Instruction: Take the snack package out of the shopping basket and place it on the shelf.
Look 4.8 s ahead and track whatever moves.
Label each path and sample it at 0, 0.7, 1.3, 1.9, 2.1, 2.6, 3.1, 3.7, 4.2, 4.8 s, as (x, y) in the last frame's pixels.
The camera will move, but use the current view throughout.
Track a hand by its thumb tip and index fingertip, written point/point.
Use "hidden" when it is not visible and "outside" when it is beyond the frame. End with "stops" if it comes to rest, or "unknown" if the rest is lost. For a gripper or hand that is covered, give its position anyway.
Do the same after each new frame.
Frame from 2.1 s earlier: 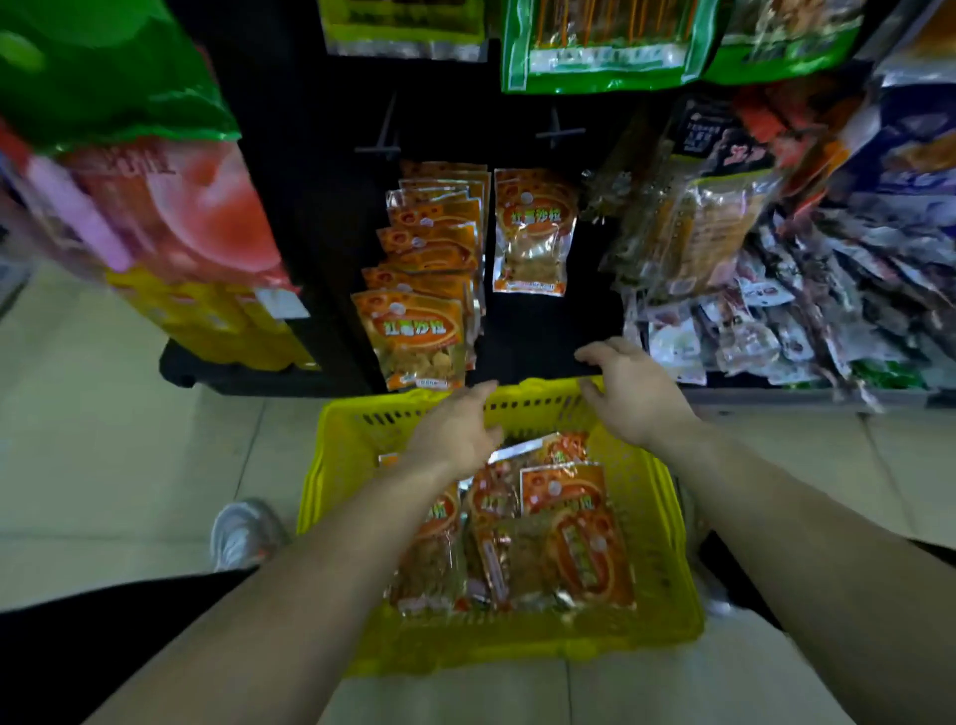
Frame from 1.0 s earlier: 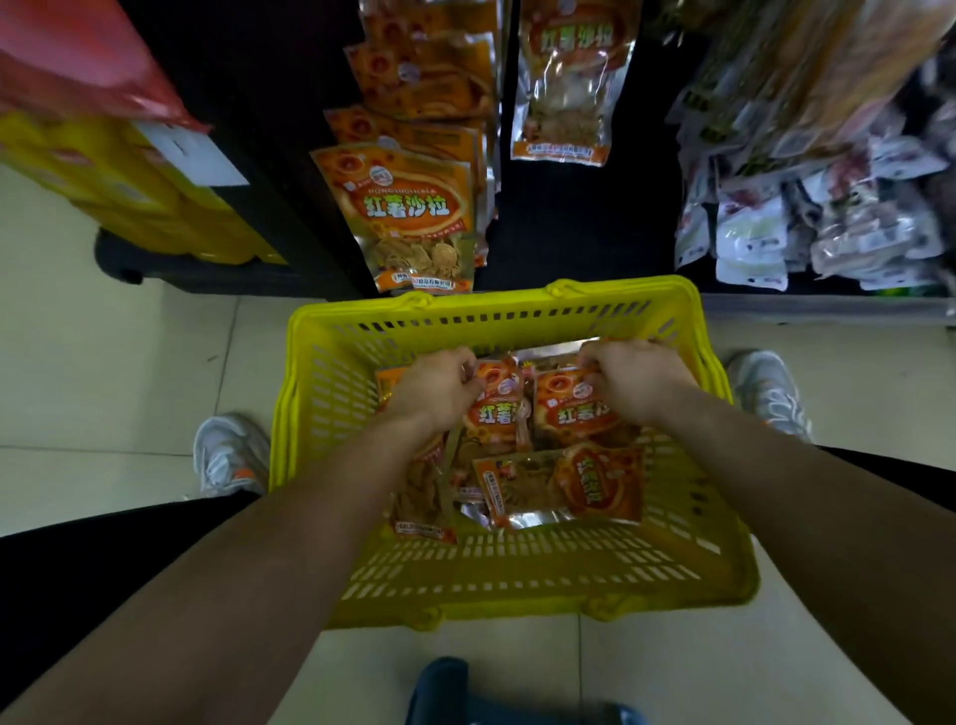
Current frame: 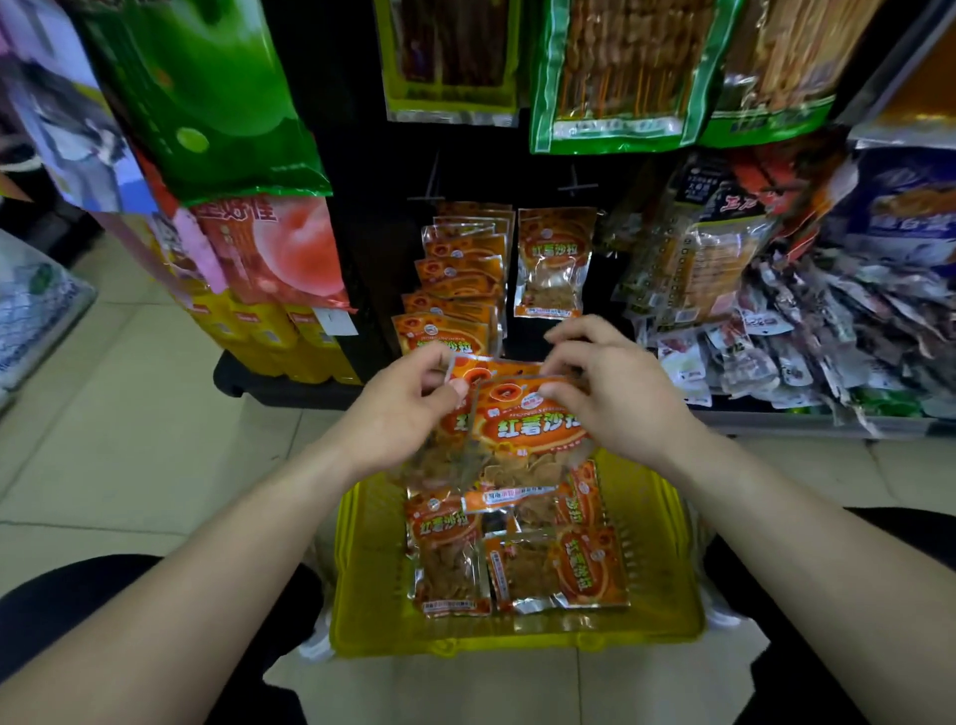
orange snack packet: (526, 433) (505, 405) (505, 410) (501, 407) (501, 406) (502, 413) (524, 410) (581, 302) (554, 291) (548, 269)
left hand: (467, 377)/(470, 382) (491, 363)/(488, 343) (475, 348)/(476, 335) (474, 348)/(476, 332) (474, 347)/(478, 333) (485, 359)/(482, 358) (505, 368)/(509, 362) (525, 365)/(524, 348) (564, 341)/(561, 312) (560, 324)/(555, 288)
right hand: (538, 385)/(543, 383) (524, 361)/(537, 353) (546, 359)/(550, 351) (544, 368)/(554, 358) (544, 366)/(553, 362) (540, 391)/(550, 391) (540, 382)/(555, 391) (601, 265)/(599, 261) (563, 266)/(564, 259) (574, 240)/(571, 220)

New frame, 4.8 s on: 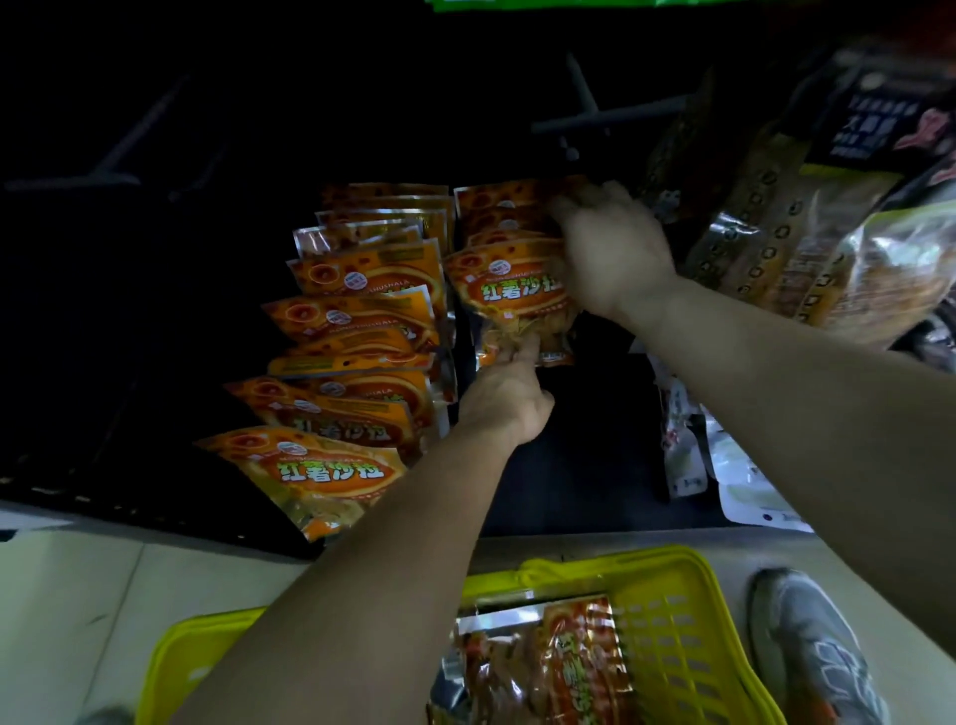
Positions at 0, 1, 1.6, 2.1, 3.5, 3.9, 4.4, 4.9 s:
orange snack packet: (547, 665) (547, 665) (550, 682) (463, 699) outside outside outside (227, 678)
left hand: (542, 389)/(530, 325) outside/(429, 695) outside/(510, 682) outside outside unknown
right hand: (559, 247)/(551, 209) outside/(580, 660) outside outside outside unknown

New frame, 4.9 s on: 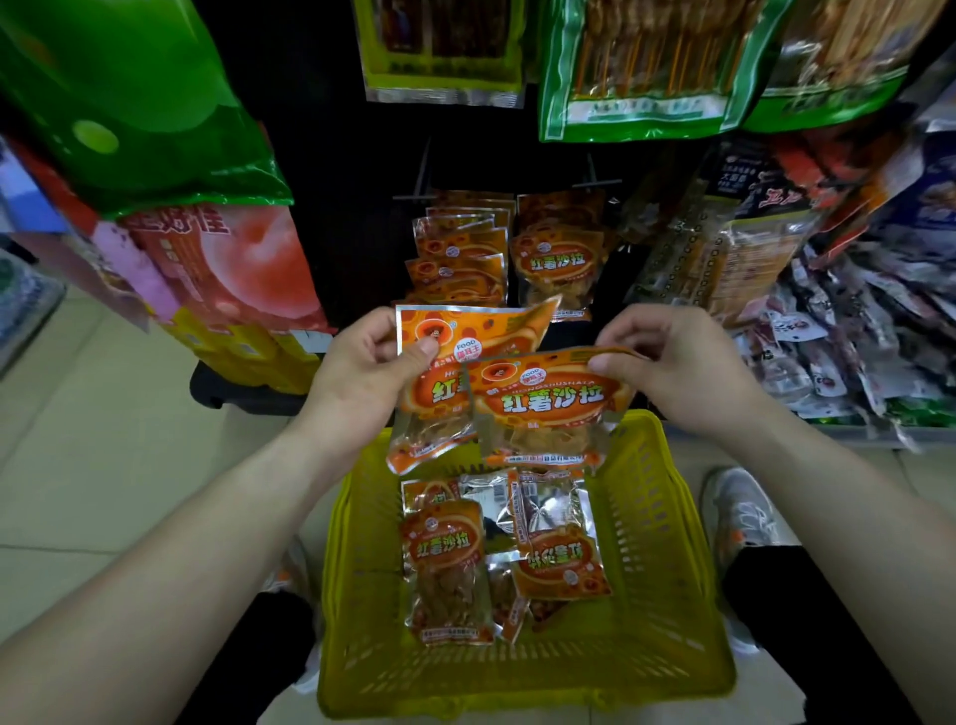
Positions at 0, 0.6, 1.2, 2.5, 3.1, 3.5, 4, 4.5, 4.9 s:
orange snack packet: (547, 410) (552, 430) (533, 427) (513, 419) (523, 449) (560, 418) (578, 318) (548, 307) (550, 289)
orange snack packet: (453, 374) (469, 391) hidden hidden hidden hidden hidden hidden hidden
left hand: (435, 338)/(437, 323) (463, 325)/(492, 336) (475, 344)/(479, 337) (461, 330)/(472, 331) (512, 370)/(519, 374) (504, 389)/(506, 372) (532, 386)/(524, 361) (558, 364)/(556, 319) (559, 355)/(557, 305)
right hand: (589, 358)/(598, 356) (588, 337)/(612, 336) (577, 339)/(592, 334) (595, 343)/(590, 340) (544, 408)/(572, 422) (582, 375)/(587, 378) (593, 267)/(594, 255) (559, 266)/(554, 259) (568, 263)/(567, 235)

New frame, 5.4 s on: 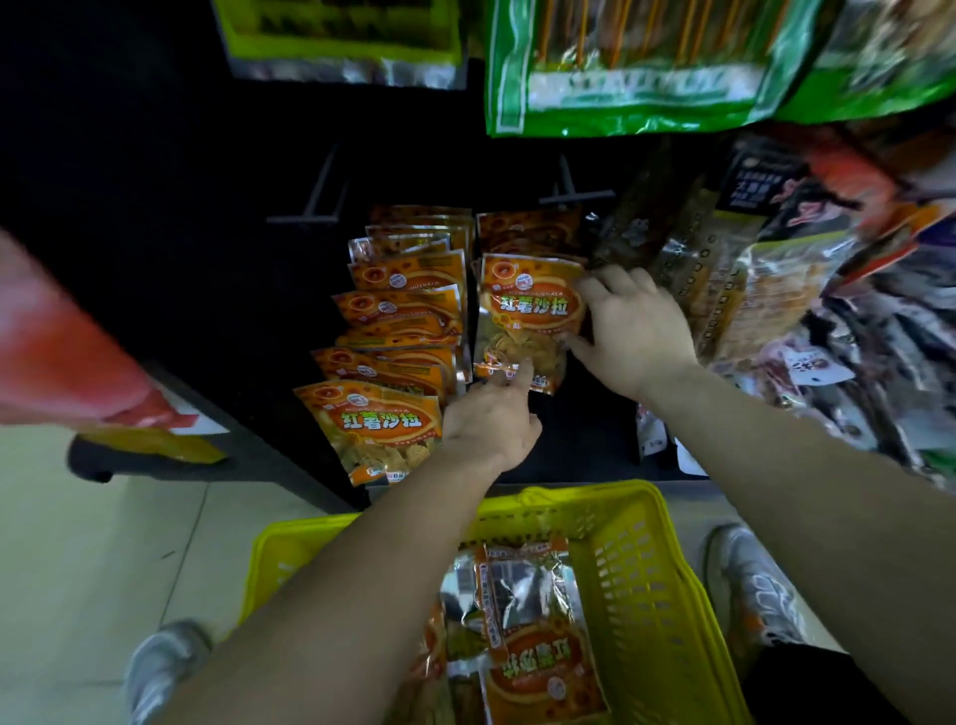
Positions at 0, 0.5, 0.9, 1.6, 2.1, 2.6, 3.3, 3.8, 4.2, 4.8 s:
orange snack packet: (424, 668) (424, 668) (411, 678) (410, 677) (405, 650) (384, 601) (387, 551) (391, 554) (394, 549) (379, 520)
orange snack packet: (536, 632) (536, 632) (535, 616) (537, 594) (543, 628) (545, 583) (509, 509) (512, 508) (513, 508) (503, 504)
left hand: (530, 409)/(525, 354) (460, 630)/(453, 574) (419, 659)/(402, 591) (389, 618)/(386, 615) (384, 626)/(383, 616) (346, 623)/(339, 638) (398, 527)/(404, 550) (421, 510)/(434, 520) (424, 546)/(437, 490) (384, 462)/(412, 463)
right hand: (571, 338)/(581, 287) (564, 605)/(568, 534) (521, 711)/(534, 635) (544, 691)/(540, 677) (575, 648)/(561, 642) (586, 682)/(595, 704) (508, 508)/(538, 506) (506, 496)/(511, 446) (505, 486)/(524, 486) (509, 473)/(561, 478)

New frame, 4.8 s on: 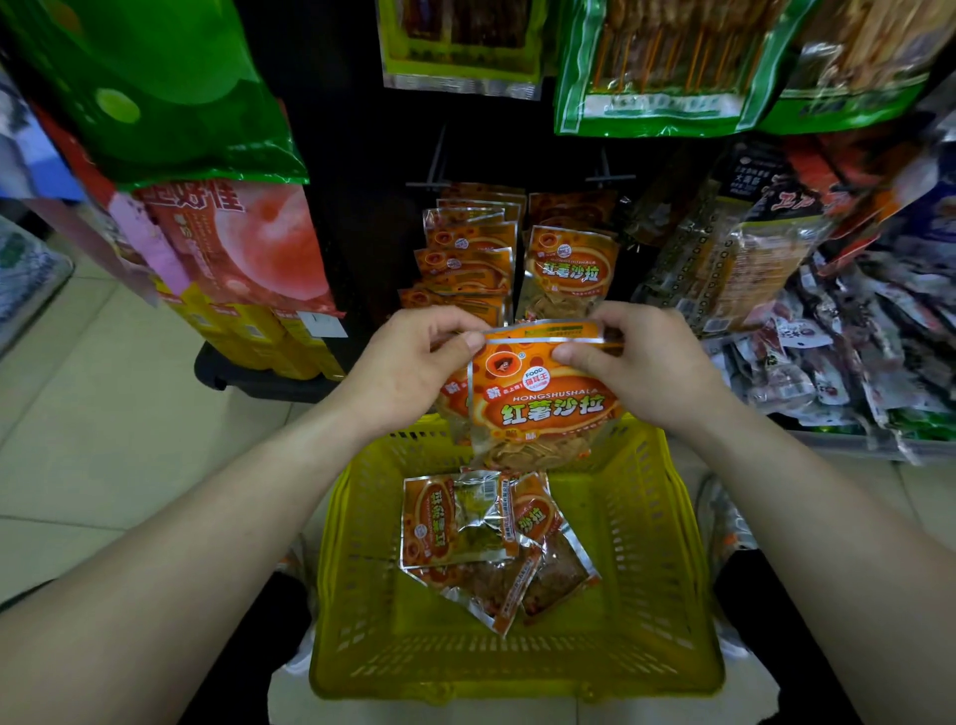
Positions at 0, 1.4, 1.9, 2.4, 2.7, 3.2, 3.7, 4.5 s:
orange snack packet: (539, 404) (522, 399) (523, 404) (516, 419) (538, 421) (591, 337) (556, 327) (550, 303)
left hand: (480, 332)/(495, 336) (491, 344)/(503, 328) (490, 342)/(507, 329) (511, 366)/(531, 355) (523, 373)/(527, 343) (521, 400)/(519, 380) (569, 371)/(567, 351) (562, 353)/(563, 319)
right hand: (554, 347)/(586, 355) (561, 347)/(587, 361) (557, 346)/(595, 365) (526, 389)/(534, 375) (546, 379)/(556, 375) (601, 292)/(602, 275) (561, 297)/(561, 289) (574, 281)/(580, 238)

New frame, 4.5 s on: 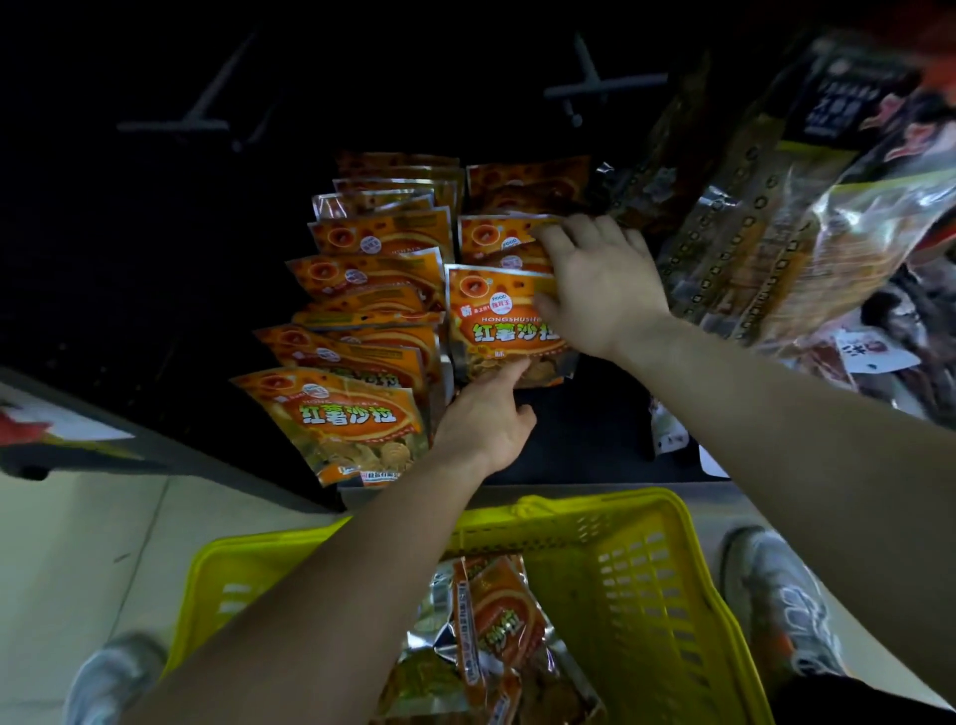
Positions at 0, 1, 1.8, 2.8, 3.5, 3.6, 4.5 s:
orange snack packet: (508, 326) (518, 344) stops
orange snack packet: (436, 620) (436, 620) (443, 620) (464, 688) (566, 613) (562, 608) (564, 657)
orange snack packet: (448, 695) (448, 695) (448, 695) (448, 695) (433, 688) (435, 688) (415, 705)
left hand: (529, 401)/(527, 348) (366, 673)/(362, 612) (420, 699)/(402, 606) (447, 671)/(454, 675) (381, 679)/(357, 623) (393, 669)/(372, 600) (368, 705)/(371, 668)
right hand: (540, 296)/(543, 228) (538, 645)/(553, 563) (478, 645)/(485, 602) outside (595, 591)/(584, 569) (590, 581)/(581, 560) (595, 657)/(583, 624)

